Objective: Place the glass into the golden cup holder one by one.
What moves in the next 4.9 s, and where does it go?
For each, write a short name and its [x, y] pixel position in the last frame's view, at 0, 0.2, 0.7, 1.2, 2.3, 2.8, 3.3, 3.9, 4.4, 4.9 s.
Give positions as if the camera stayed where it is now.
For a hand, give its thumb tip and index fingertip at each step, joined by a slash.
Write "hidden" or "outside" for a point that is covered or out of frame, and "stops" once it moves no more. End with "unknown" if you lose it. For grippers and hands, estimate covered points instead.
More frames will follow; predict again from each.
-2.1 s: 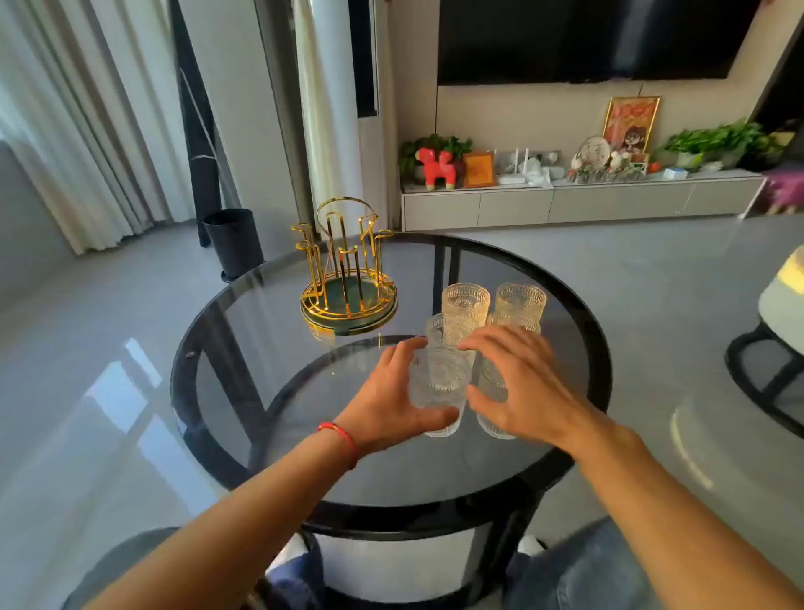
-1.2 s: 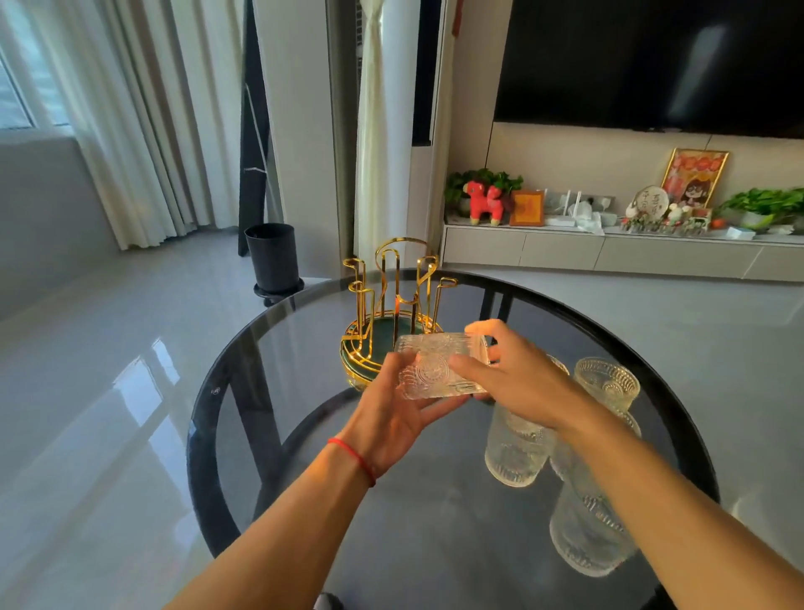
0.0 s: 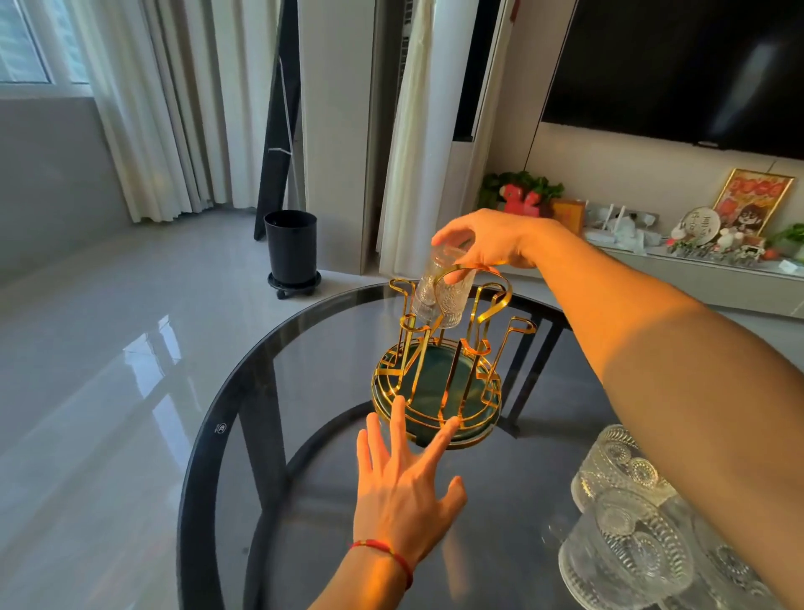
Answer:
clear embossed glass tumbler: [623, 553] [623, 553] [623, 553] [635, 556] [556, 473] [615, 337] [521, 260] [486, 309] stops
left hand: [464, 474]/[455, 413] [464, 474]/[454, 412] [464, 474]/[452, 411] [652, 609]/[633, 503] [559, 506]/[518, 428] [489, 482]/[462, 413] [486, 482]/[459, 413] [484, 485]/[456, 421] [480, 483]/[456, 416] [552, 567]/[540, 477]
right hand: [445, 282]/[432, 246] [445, 293]/[429, 262] [491, 264]/[480, 252] [674, 456]/[648, 442] [602, 459]/[570, 437] [627, 324]/[654, 299] [519, 249]/[546, 237] [502, 318]/[473, 276] [530, 315]/[516, 277] [705, 534]/[679, 522]

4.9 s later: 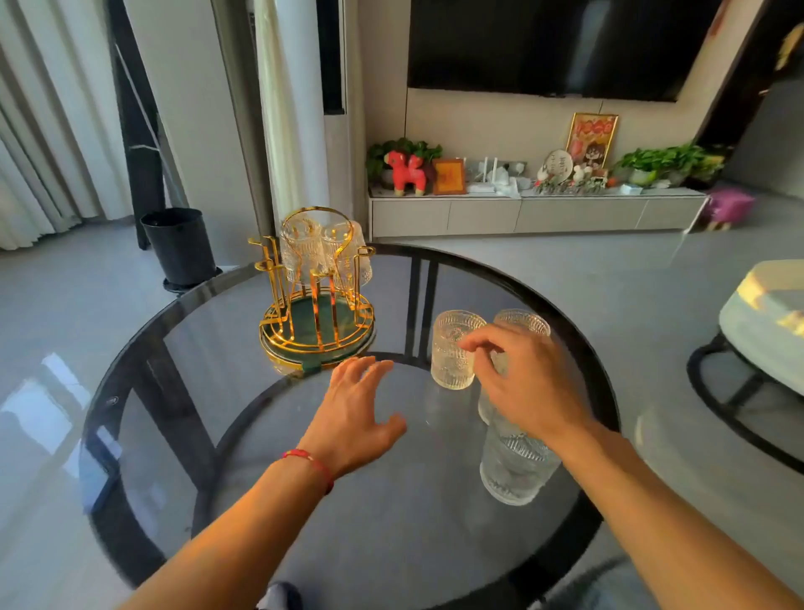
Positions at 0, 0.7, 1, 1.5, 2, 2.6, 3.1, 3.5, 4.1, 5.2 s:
clear embossed glass tumbler: [519, 459] [504, 445] [432, 407] [383, 350] [240, 186] [255, 243] [264, 267] stops
clear embossed glass tumbler: [498, 400] [498, 400] [498, 400] [498, 400] [498, 400] [498, 400] [498, 400] [498, 400] [509, 388] [376, 354]
left hand: [403, 415]/[392, 360] [537, 491]/[496, 387] [445, 413]/[408, 365] [342, 360]/[353, 331] [338, 387]/[318, 340] [336, 385]/[317, 337] [338, 386]/[317, 341] [353, 386]/[322, 337] [432, 399]/[411, 346] [359, 358]/[365, 326]
right hand: [478, 351]/[462, 348] [540, 415]/[540, 445] [474, 416]/[459, 391] [393, 343]/[414, 313] [228, 150]/[257, 134] [234, 228]/[248, 199] [258, 260]/[256, 228] [313, 278]/[308, 244] [481, 385]/[534, 336] [397, 351]/[399, 320]

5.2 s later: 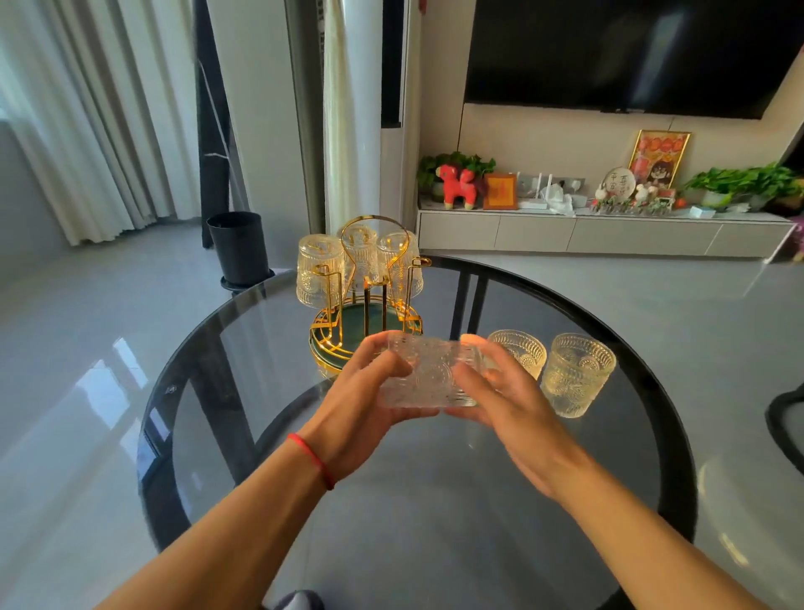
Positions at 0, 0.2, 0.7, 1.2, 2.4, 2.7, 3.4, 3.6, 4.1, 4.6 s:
clear embossed glass tumbler: [430, 371] [449, 329] [422, 255] [408, 289] stops
clear embossed glass tumbler: [515, 357] [515, 357] [515, 357] [515, 357] [494, 366] [440, 393] [398, 366] [399, 315] [315, 268] [326, 304]
left hand: [412, 373]/[418, 340] [407, 369]/[393, 323] [391, 392]/[378, 345] [390, 394]/[379, 347] [438, 395]/[434, 356] [466, 403]/[430, 334] [373, 345]/[373, 332] [363, 365]/[366, 349] [386, 410]/[376, 355] [383, 407]/[375, 356]
right hand: [452, 369]/[454, 336] [455, 338]/[479, 285] [421, 242]/[441, 207] [399, 279]/[418, 251] [478, 392]/[492, 330] [430, 430]/[436, 336] [423, 360]/[425, 339] [409, 319]/[434, 271] [307, 257]/[339, 220] [311, 281]/[346, 261]

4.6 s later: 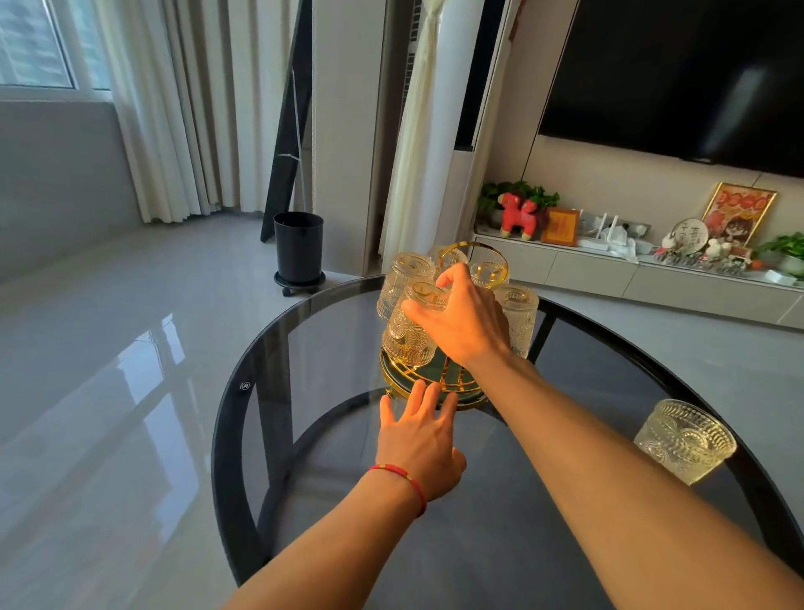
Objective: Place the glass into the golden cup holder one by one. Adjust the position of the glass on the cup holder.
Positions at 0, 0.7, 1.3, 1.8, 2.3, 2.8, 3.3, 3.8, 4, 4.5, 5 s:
clear embossed glass tumbler: [516, 319] [516, 319] [516, 319] [516, 319] [516, 319] [516, 319] [516, 319] [516, 319] [516, 319] [516, 319] [521, 338]
clear embossed glass tumbler: [682, 444] [683, 436] [592, 451] [536, 413] [513, 303] [495, 299] [471, 345] stops
left hand: [459, 443]/[454, 386] [530, 456]/[540, 403] [588, 464]/[540, 398] [532, 398]/[510, 374] [471, 448]/[471, 389] [470, 451]/[468, 395] [470, 450]/[479, 418] [485, 456]/[481, 420] [493, 450]/[482, 420] [471, 456]/[464, 434] [474, 457]/[463, 430]
right hand: [406, 299]/[442, 283] [635, 448]/[704, 404] [564, 493]/[579, 413] [564, 400]/[552, 385] [508, 272]/[519, 242] [481, 265]/[493, 235] [449, 315]/[456, 281] [539, 331]/[538, 312] [547, 346]/[549, 315] [503, 347]/[510, 308] [530, 348]/[529, 313]

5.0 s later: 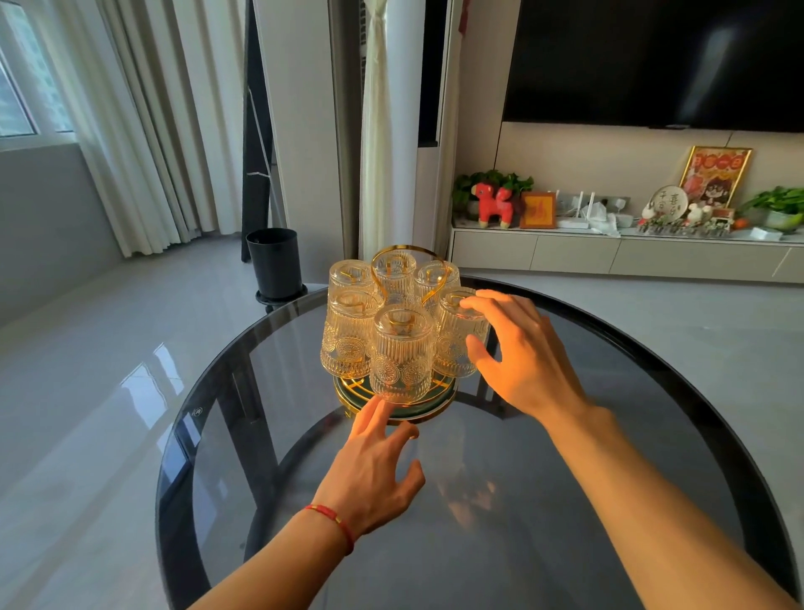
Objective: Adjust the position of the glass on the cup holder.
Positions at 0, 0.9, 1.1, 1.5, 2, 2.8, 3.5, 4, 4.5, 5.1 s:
clear embossed glass tumbler: [436, 280] [436, 280] [436, 280] [431, 281] [437, 279] [418, 278] stops
clear embossed glass tumbler: [460, 332] [459, 331] [445, 326] stops
right hand: [471, 341]/[469, 305] [463, 311]/[465, 271] [450, 247]/[450, 228] [450, 231]/[439, 240] [456, 227]/[445, 227] [392, 199]/[385, 245] [375, 189]/[377, 250] [371, 193]/[382, 245] [354, 219]/[361, 257] [339, 245]/[346, 285]

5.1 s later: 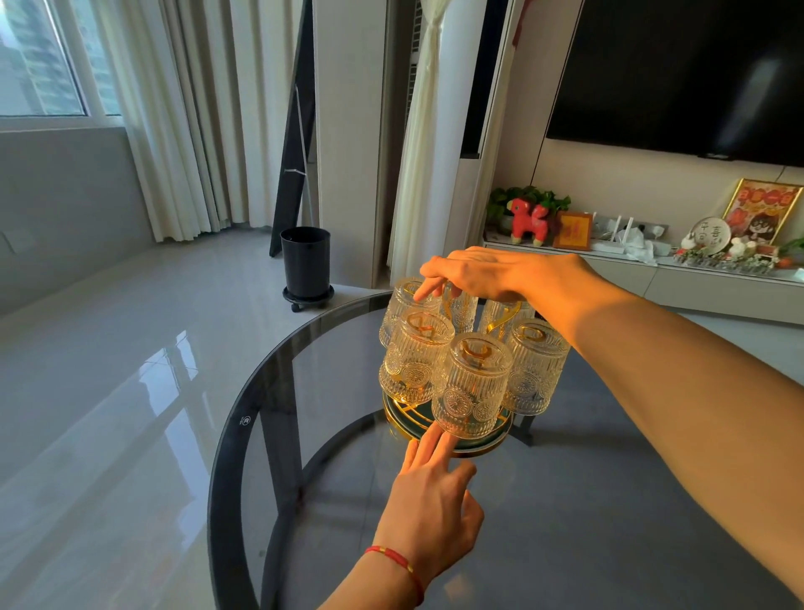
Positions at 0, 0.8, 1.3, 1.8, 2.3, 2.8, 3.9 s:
right hand: [417, 266]/[412, 305] [395, 257]/[397, 291] [399, 251]/[404, 291] [443, 290]/[444, 289] [415, 348]/[445, 306] [399, 336]/[431, 306] [470, 377]/[474, 329]

